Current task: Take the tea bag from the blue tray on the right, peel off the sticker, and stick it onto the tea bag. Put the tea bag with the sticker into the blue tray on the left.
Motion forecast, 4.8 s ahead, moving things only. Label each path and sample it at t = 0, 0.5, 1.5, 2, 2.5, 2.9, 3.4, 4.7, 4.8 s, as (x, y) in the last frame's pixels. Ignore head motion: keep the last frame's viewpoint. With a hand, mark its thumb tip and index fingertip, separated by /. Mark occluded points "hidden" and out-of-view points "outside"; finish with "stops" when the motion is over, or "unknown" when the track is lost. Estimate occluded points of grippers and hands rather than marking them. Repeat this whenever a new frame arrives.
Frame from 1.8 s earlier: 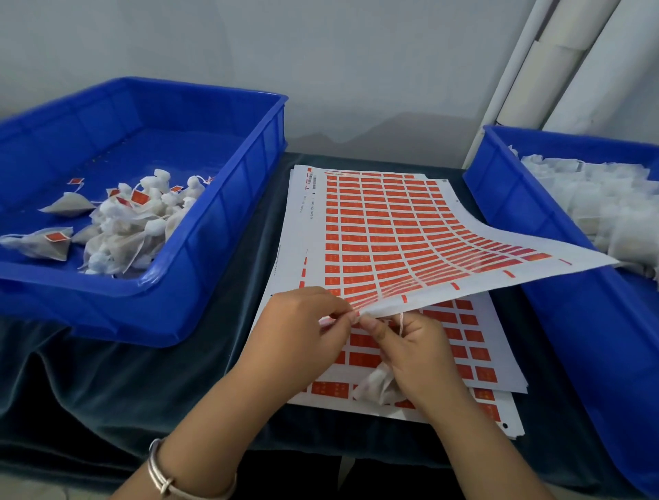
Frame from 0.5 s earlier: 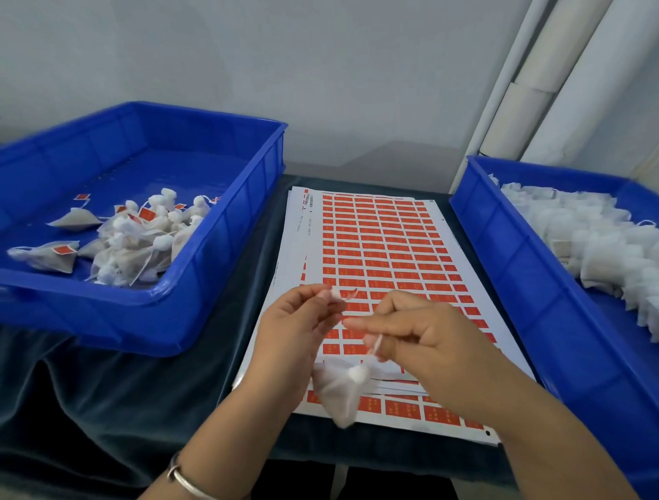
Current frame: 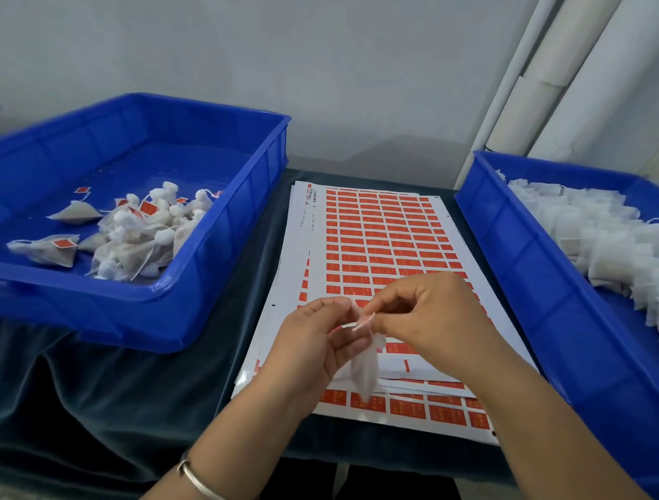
white drawstring tea bag: (364, 369) (354, 367) (358, 356) (355, 365) (344, 373) (346, 389) (333, 373) (194, 215) (194, 215)
small red sticker: (358, 315) (355, 294) (374, 294) (378, 297) (372, 297) (383, 310) (370, 311) (234, 203) (228, 197)
left hand: (346, 299)/(365, 304) (340, 287)/(359, 291) (358, 288)/(374, 290) (363, 290)/(381, 297) (350, 281)/(366, 284) (375, 307)/(388, 312) (368, 300)/(375, 318) (283, 192)/(282, 207) (347, 223)/(348, 229)
right hand: (354, 315)/(358, 320) (358, 301)/(349, 293) (370, 276)/(370, 278) (377, 272)/(380, 276) (376, 272)/(382, 273) (373, 280)/(372, 280) (364, 306)/(367, 288) (408, 250)/(391, 239) (478, 224)/(463, 214)

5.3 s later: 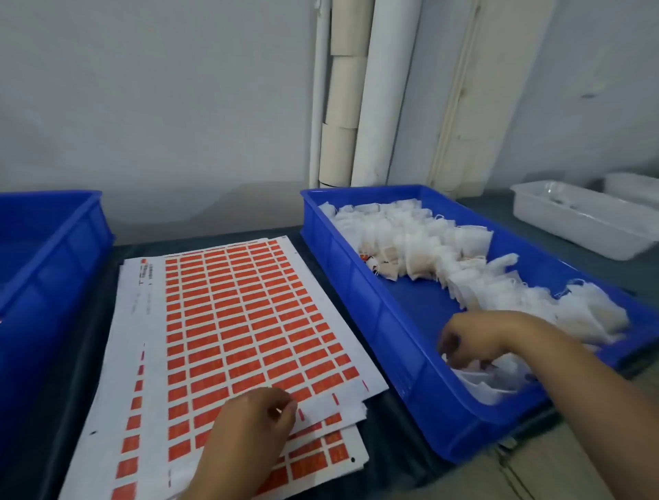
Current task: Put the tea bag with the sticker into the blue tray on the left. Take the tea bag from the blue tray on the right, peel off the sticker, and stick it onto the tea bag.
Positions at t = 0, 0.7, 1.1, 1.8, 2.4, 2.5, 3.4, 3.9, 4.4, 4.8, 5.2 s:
white drawstring tea bag: hidden (438, 307) (278, 421) (192, 438) (238, 423) (245, 419) (234, 439) (224, 415) (240, 405) (256, 417) (255, 405)
left hand: (301, 392)/(303, 385) (302, 387)/(303, 376) (273, 369)/(272, 343) (177, 354)/(181, 359) (141, 335)/(138, 343) (144, 355)/(144, 364) (226, 385)/(227, 397) (201, 375)/(213, 386) (203, 390)/(194, 385) (218, 401)/(226, 396) (220, 388)/(223, 385)
right hand: (444, 365)/(434, 359) (425, 282)/(428, 303) (268, 370)/(271, 400) (171, 397)/(164, 397) (206, 418)/(208, 422) (216, 398)/(209, 413) (210, 417)/(187, 421) (200, 409)/(186, 400) (225, 386)/(226, 390) (224, 415)/(211, 408) (225, 403)/(214, 396)

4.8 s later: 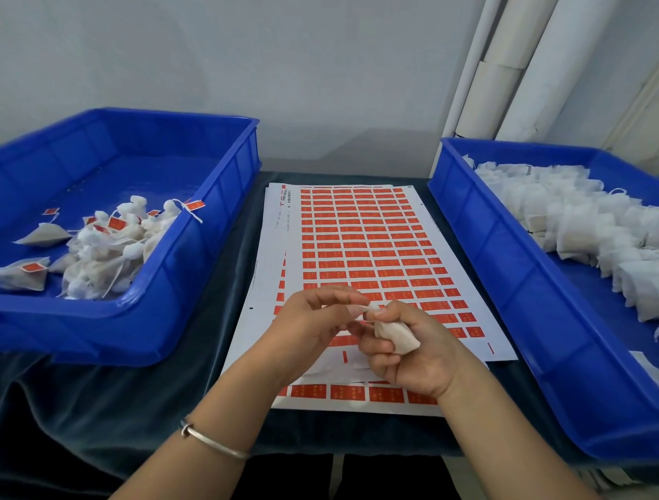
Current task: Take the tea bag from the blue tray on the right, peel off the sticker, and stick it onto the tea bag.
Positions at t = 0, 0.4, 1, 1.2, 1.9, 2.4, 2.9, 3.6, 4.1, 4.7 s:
white drawstring tea bag: (394, 333) (390, 324) (404, 348) (390, 335) (512, 389) (477, 346) (453, 320) (455, 324) (477, 337) (481, 306)
sheet of red stickers: (369, 261) (369, 261) (369, 261) (369, 261) (348, 256) (336, 248) (339, 246) (337, 247) (356, 253) (343, 255)
small red sticker: hidden hidden hidden hidden hidden hidden (399, 265) (392, 263) (356, 277) (371, 262)
left hand: (360, 309)/(373, 305) (362, 300)/(369, 296) (357, 260)/(361, 264) (391, 272)/(395, 279) (382, 330)/(366, 293) (387, 305)/(377, 277) (412, 268)/(407, 254) (389, 254)/(394, 262) (343, 269)/(348, 272) (373, 261)/(372, 254)
right hand: (369, 321)/(350, 314) (364, 313)/(350, 307) (384, 329)/(363, 312) (404, 285)/(392, 299) (479, 313)/(496, 329) (421, 287)/(417, 285) (413, 261)/(409, 259) (411, 270)/(411, 266) (468, 294)/(458, 277) (503, 240)/(504, 214)

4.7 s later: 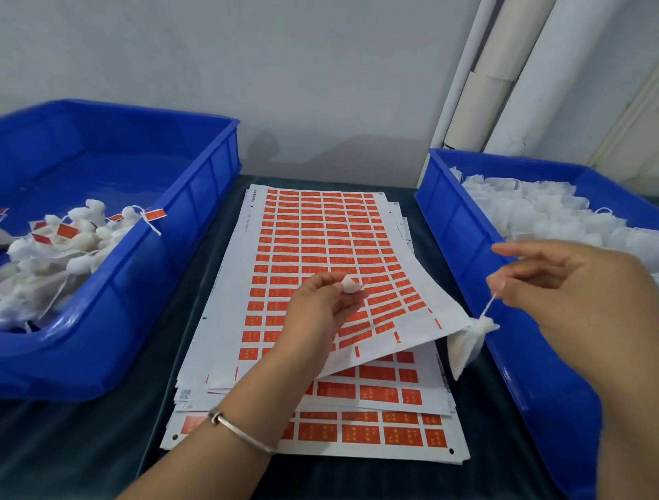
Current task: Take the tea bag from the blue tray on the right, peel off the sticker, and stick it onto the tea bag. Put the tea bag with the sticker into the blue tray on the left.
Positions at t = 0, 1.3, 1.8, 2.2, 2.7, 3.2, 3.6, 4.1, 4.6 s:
white drawstring tea bag: (466, 345) (369, 370) (375, 368) (364, 375) (341, 350) (306, 343) (163, 153) hidden hidden
small red sticker: (350, 283) (380, 293) (389, 293) (382, 306) (353, 298) (337, 280) (149, 81) hidden hidden
left hand: (351, 282)/(351, 274) (359, 291)/(383, 288) (364, 304)/(391, 292) (378, 301)/(391, 302) (363, 291)/(371, 295) (334, 268)/(331, 272) (140, 79)/(132, 88) (176, 183)/(166, 195) (373, 326)/(373, 321)
right hand: (492, 270)/(494, 244) (367, 262)/(383, 255) (374, 256)/(394, 251) (367, 269)/(384, 259) (360, 286)/(377, 245) (337, 274)/(372, 211) (305, 271)/(349, 207) (318, 281)/(315, 277) (583, 253)/(564, 247)

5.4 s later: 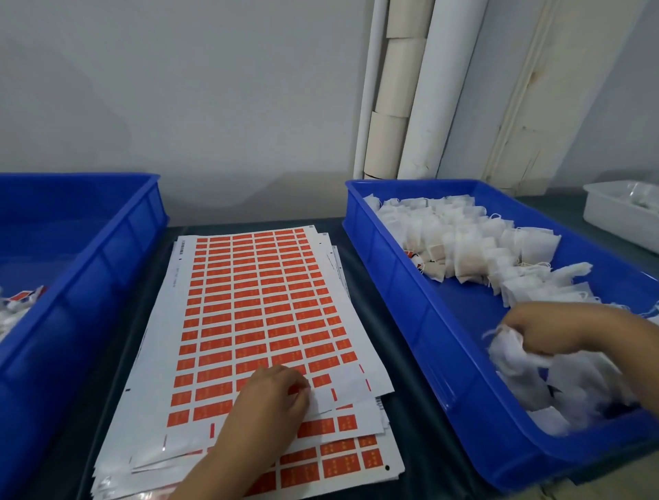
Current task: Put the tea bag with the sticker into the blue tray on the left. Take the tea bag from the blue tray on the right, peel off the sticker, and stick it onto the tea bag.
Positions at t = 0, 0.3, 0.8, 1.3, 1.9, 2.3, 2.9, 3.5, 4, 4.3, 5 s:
white drawstring tea bag: (517, 363) (454, 267) (273, 348) (253, 383) (260, 389) (236, 421) (260, 390) (301, 361) (266, 411) (263, 411) (266, 383)
left hand: (313, 378)/(316, 367) (318, 364)/(321, 363) (287, 368)/(260, 343) (240, 350)/(245, 352) (278, 338)/(276, 346) (271, 375)/(264, 388) (243, 328)/(254, 336) (234, 366)/(239, 373) (275, 359)/(277, 369) (272, 349)/(275, 354) (247, 343)/(255, 352)
right hand: (523, 346)/(518, 360) (439, 272)/(422, 273) (272, 345)/(269, 337) (267, 353)/(267, 359) (272, 333)/(268, 343) (296, 310)/(288, 322) (240, 382)/(247, 374) (289, 341)/(281, 324) (250, 379)/(237, 385) (241, 382)/(233, 388) (239, 383)/(245, 361)

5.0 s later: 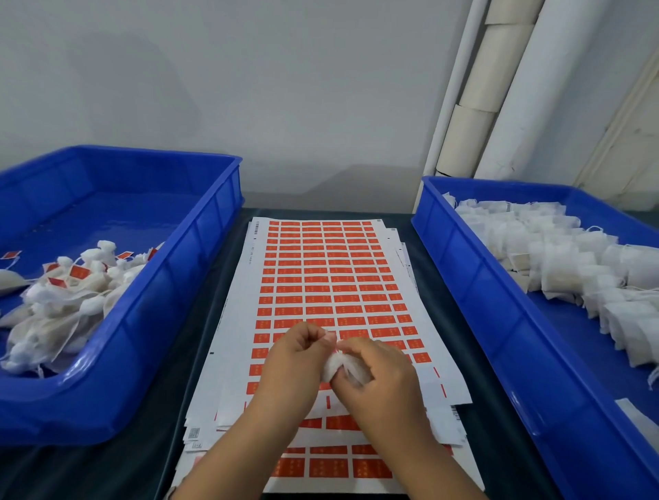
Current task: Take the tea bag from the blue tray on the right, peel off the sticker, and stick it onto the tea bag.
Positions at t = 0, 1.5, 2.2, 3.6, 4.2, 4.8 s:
white drawstring tea bag: (347, 370) (366, 368) (362, 422) (412, 440) (401, 423) (406, 424)
small red sticker: hidden hidden hidden (387, 348) (371, 347) (356, 343)
left hand: (328, 327)/(336, 337) (344, 344)/(345, 346) (349, 325)/(344, 323) (400, 354)/(394, 338) (378, 348)/(375, 334) (344, 325)/(350, 332)
right hand: (322, 365)/(328, 344) (348, 352)/(333, 343) (356, 374)/(345, 385) (391, 352)/(388, 345) (384, 348)/(379, 340) (391, 351)/(388, 347)

